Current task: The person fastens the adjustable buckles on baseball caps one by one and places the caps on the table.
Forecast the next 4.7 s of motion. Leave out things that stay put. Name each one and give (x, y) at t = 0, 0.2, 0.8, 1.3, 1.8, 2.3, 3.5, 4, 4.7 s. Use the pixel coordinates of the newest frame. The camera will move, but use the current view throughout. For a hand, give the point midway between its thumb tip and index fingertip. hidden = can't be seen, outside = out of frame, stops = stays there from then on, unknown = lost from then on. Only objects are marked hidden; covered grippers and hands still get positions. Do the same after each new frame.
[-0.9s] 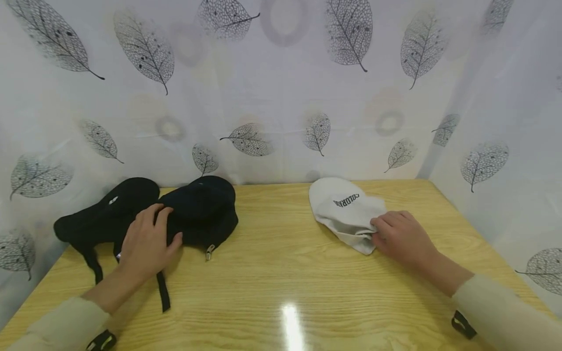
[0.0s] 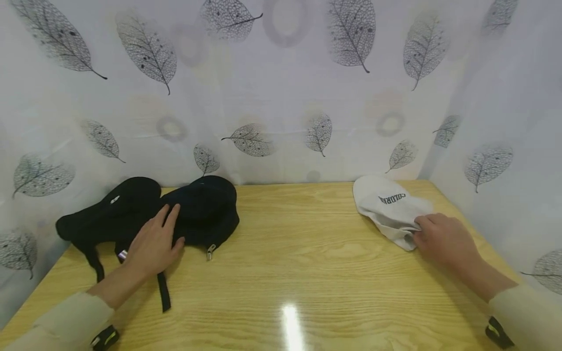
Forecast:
white baseball cap with lettering: (392, 208) (405, 207) (414, 209) (413, 206) (413, 204) (418, 209) stops
dark navy cap with metal buckle: (199, 212) (199, 212) (197, 212) (200, 213) (208, 212) (221, 211) (252, 212) (263, 212) (273, 212)
left hand: (178, 222) (182, 224) (188, 237) (199, 238) (209, 236) (223, 237) (253, 239) (265, 239) (274, 239)
right hand: (418, 233) (429, 233) (430, 229) (419, 226) (411, 224) (404, 223) (373, 227) (355, 227) (329, 231)

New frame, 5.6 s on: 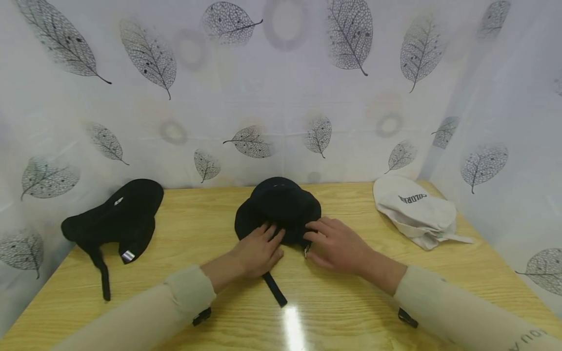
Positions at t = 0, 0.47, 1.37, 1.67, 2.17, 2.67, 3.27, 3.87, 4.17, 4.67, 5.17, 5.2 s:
left hand: (283, 242) (283, 247) (272, 254) (272, 254) (264, 271) (268, 276) (268, 273) (275, 276) (287, 290) (292, 277) (287, 250) (287, 250)

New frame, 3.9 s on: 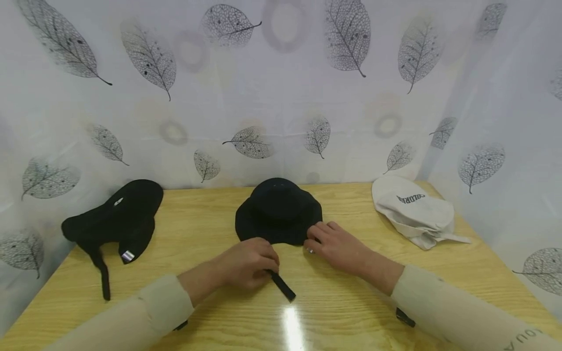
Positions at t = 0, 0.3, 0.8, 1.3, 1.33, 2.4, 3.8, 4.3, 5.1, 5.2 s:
left hand: (274, 276) (286, 289) (290, 277) (286, 250) (286, 249) (282, 241) stops
right hand: (310, 248) (309, 247) (307, 241) (308, 238) (308, 239) (305, 233) (300, 233) stops

